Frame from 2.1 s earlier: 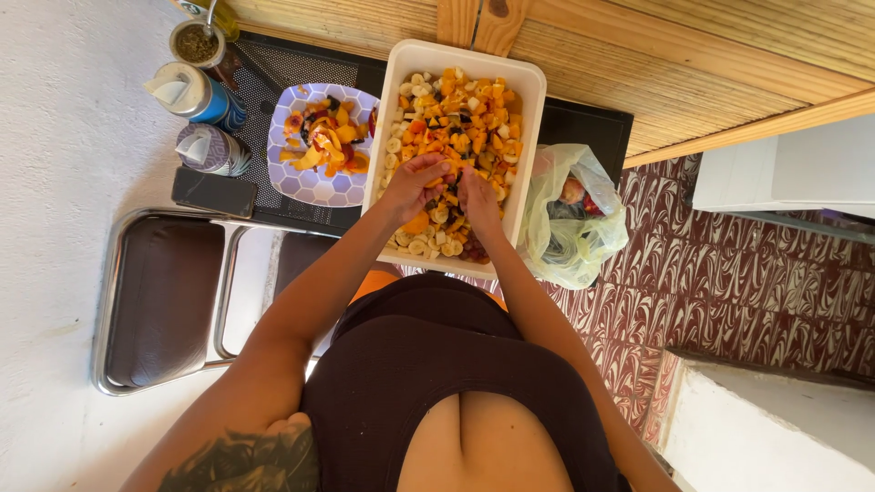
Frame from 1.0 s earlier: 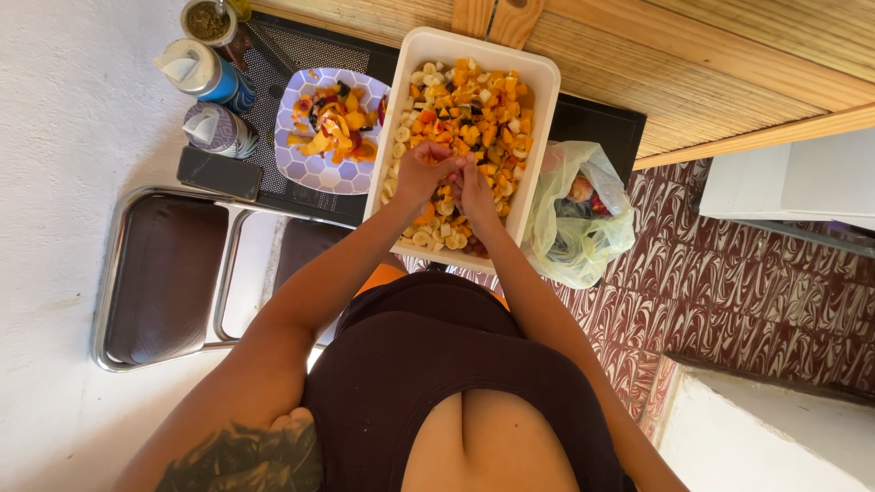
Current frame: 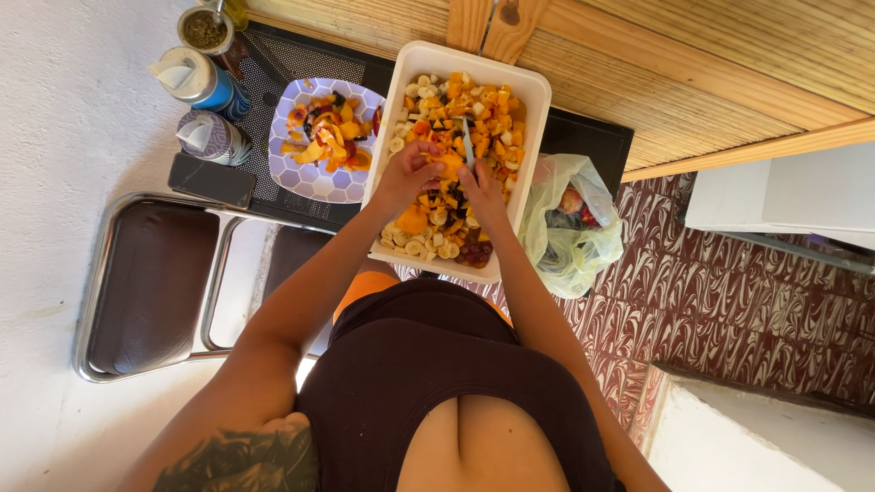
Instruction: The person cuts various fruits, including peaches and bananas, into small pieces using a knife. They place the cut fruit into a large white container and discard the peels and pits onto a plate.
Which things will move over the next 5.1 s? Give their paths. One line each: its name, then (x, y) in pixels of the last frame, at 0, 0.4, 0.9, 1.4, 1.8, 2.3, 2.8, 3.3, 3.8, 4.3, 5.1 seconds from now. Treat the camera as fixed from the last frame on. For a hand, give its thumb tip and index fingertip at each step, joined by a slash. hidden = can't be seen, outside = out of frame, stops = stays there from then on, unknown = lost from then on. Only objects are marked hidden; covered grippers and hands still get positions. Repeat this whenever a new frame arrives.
small kitchen knife: (468, 148) (455, 151) (450, 153) (463, 159) (457, 154) (450, 148) (459, 154) (469, 160) (462, 176) (461, 165) (462, 149)
peeled peach with pit: (413, 220) (413, 220) (413, 220) (413, 220) (413, 220) (413, 220) (413, 220) (418, 204) (423, 187) (440, 180) (456, 178)
left hand: (444, 164)/(438, 151) (452, 168)/(446, 159) (453, 175)/(443, 160) (450, 171)/(437, 157) (452, 167)/(441, 153) (456, 164)/(444, 156) (459, 156)/(449, 152) (414, 234)/(415, 208) (416, 176)/(434, 187) (451, 175)/(456, 165) (445, 158)/(450, 158)
right hand: (463, 163)/(462, 162) (460, 163)/(452, 183) (454, 156)/(458, 189) (470, 154)/(464, 187) (452, 157)/(450, 192) (463, 162)/(440, 171) (459, 150)/(456, 188) (481, 150)/(466, 190) (445, 193)/(458, 206) (439, 190)/(462, 194) (432, 186)/(470, 179)

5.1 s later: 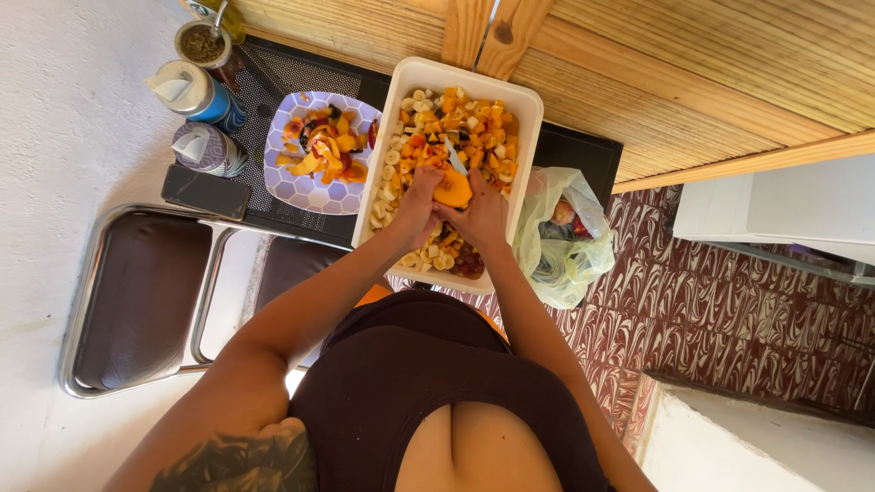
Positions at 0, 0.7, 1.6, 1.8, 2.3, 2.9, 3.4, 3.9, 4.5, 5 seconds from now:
small kitchen knife: (457, 161) hidden hidden hidden hidden (473, 169) (444, 177) (443, 180) (461, 191) (463, 190)
peeled peach with pit: (451, 190) (442, 183) (429, 189) (423, 189) hidden hidden hidden hidden hidden hidden
left hand: (441, 171)/(445, 170) (428, 165)/(444, 161) (429, 169)/(439, 175) (424, 171)/(436, 183) (438, 166)/(439, 165) (432, 159)/(434, 148) (441, 169)/(446, 155) (424, 150)/(438, 154) (450, 173)/(453, 179) (446, 148)/(446, 145)
right hand: (428, 197)/(465, 191) (423, 185)/(444, 212) (430, 189)/(455, 213) (428, 186)/(459, 214) (435, 179)/(443, 220) (471, 181)/(470, 197) (457, 200)/(458, 205) (450, 201)/(446, 196) (467, 204)/(472, 205) (466, 209)/(475, 212)

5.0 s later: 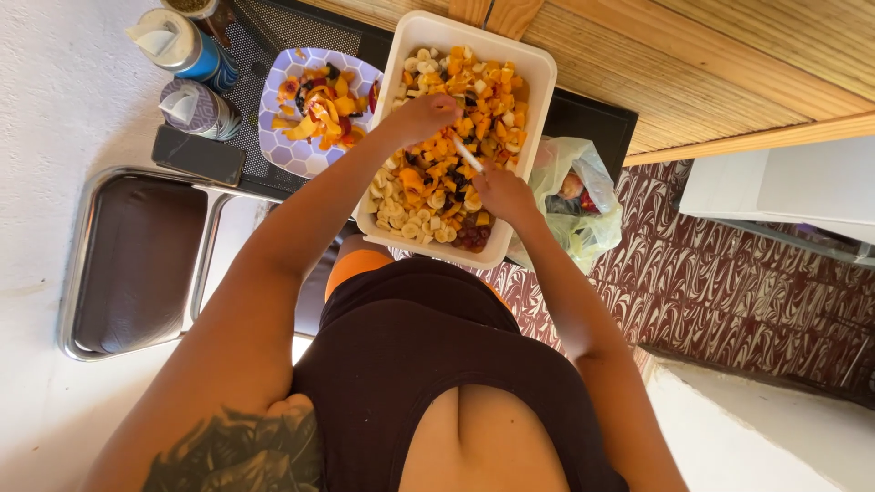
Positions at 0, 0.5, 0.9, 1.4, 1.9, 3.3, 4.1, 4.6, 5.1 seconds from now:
small kitchen knife: (470, 159) (451, 185) (450, 177) (444, 153) hidden (457, 131) (445, 130) (462, 139) (485, 164)
peeled peach with pit: hidden hidden (436, 186) (454, 176) (447, 171) hidden hidden (415, 188) (425, 163)
left hand: (455, 113)/(454, 109) (412, 201)/(425, 180) (441, 198)/(446, 174) (461, 197)/(449, 178) (452, 192)/(439, 171) (448, 152)/(449, 140) (447, 143)/(442, 135) (425, 154)/(425, 140) (427, 171)/(431, 149)
right hand: (473, 180)/(483, 182) (460, 199)/(461, 201) (437, 198)/(450, 191) (443, 174)/(467, 196) (439, 164)/(459, 200) (458, 146)/(454, 173) (451, 134)/(449, 174) (467, 124)/(471, 171) (491, 151)/(480, 183)

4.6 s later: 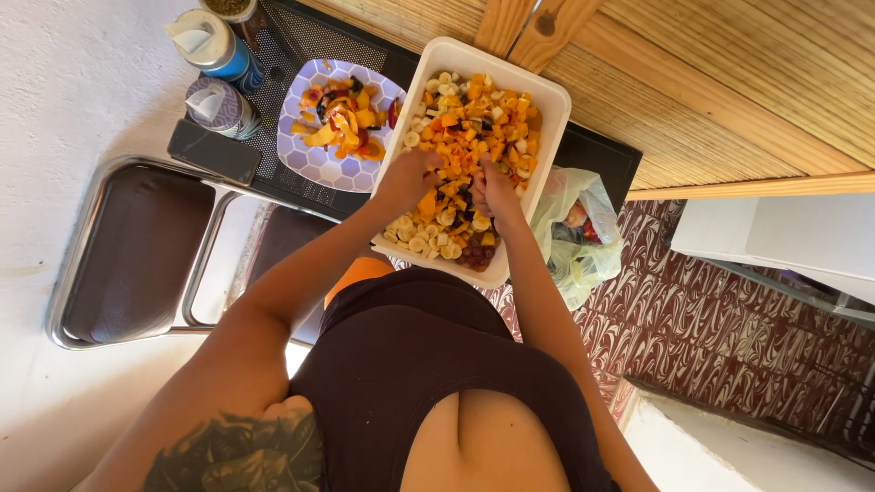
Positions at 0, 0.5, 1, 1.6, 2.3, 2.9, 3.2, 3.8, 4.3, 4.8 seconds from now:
small kitchen knife: (479, 161) (498, 187) (478, 149) hidden hidden (464, 155) (470, 158) (484, 165) (468, 148) (460, 153)
peeled peach with pit: (427, 204) (439, 181) (461, 177) hidden hidden hidden hidden hidden hidden hidden
left hand: (439, 173)/(440, 159) (440, 188)/(446, 168) (452, 179)/(466, 168) (460, 186)/(465, 161) (441, 172)/(455, 149) (463, 193)/(463, 163) (472, 196)/(459, 158) (449, 170)/(451, 139) (459, 161)/(456, 146) (441, 146)/(431, 134)
right hand: (485, 147)/(484, 193) (504, 175)/(491, 204) (439, 196)/(486, 163) (466, 172)/(453, 196) (489, 162)/(482, 202) (459, 169)/(465, 165) (463, 174)/(456, 202) (494, 161)/(478, 198) (460, 172)/(476, 162) (466, 157)/(455, 201)

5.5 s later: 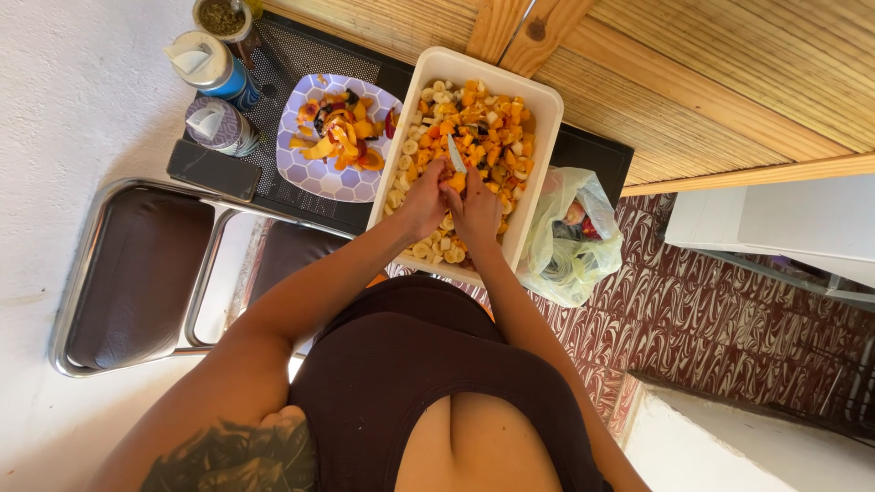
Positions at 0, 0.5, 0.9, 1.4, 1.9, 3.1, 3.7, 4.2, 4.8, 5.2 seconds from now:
small kitchen knife: (457, 159) (461, 167) (464, 174) (453, 157) hidden (459, 153) (481, 164) (508, 171) (499, 160) (487, 148)
peeled peach with pit: (453, 182) (444, 178) (437, 174) (457, 183) hidden (453, 174) (397, 132) (372, 84) stops
left hand: (442, 164)/(458, 165) (436, 157)/(436, 178) (420, 149)/(444, 178) (451, 166)/(444, 187) (433, 158)/(447, 162) (448, 168)/(457, 158) (388, 116)/(396, 123) (438, 150)/(446, 136) (472, 152)/(475, 147) (475, 156)/(474, 170)
right hand: (439, 182)/(466, 172) (447, 167)/(444, 210) (473, 166)/(464, 203) (438, 181)/(464, 172) (442, 170)/(453, 210) (449, 174)/(468, 166) (494, 160)/(483, 200) (515, 170)/(496, 204) (497, 165)/(483, 191) (483, 163)/(494, 163)

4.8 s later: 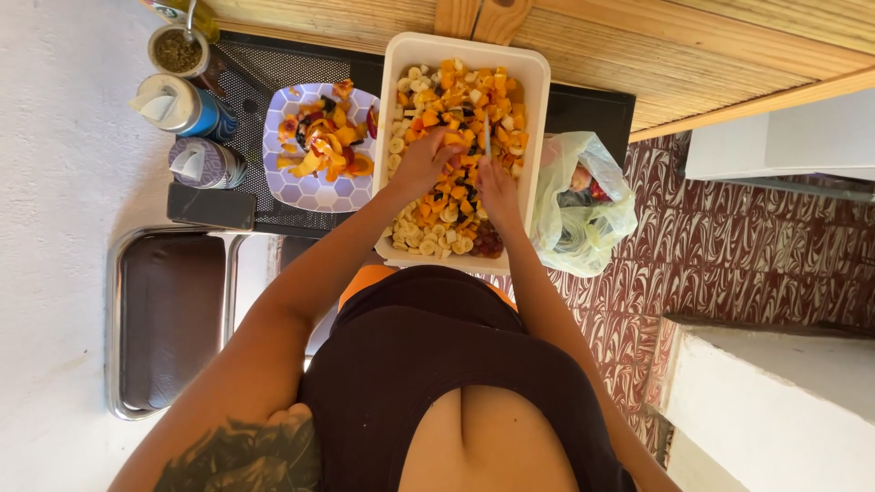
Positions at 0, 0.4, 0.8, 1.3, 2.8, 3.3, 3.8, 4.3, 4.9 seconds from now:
small kitchen knife: (487, 145) (473, 132) (453, 150) (450, 153) hidden hidden (500, 210) (547, 188) (438, 124)
whole red peach: (596, 191) (596, 191) (596, 191) (596, 191) (596, 191) (605, 183) (615, 173) (510, 148) (407, 149)
left hand: (457, 141)/(460, 134) (460, 148)/(462, 162) (455, 158)/(456, 169) (448, 145)/(451, 131) (592, 188)/(617, 175) (607, 200)/(630, 173) (613, 193)/(638, 164) (517, 121)/(527, 148) (401, 106)/(415, 129)
right hand: (485, 151)/(477, 179) (471, 151)/(484, 145) (460, 151)/(474, 193) (463, 149)/(456, 187) (481, 209)/(480, 225) (475, 229)/(482, 230) (496, 214)/(494, 226) (528, 206)/(519, 222) (409, 185)/(454, 136)

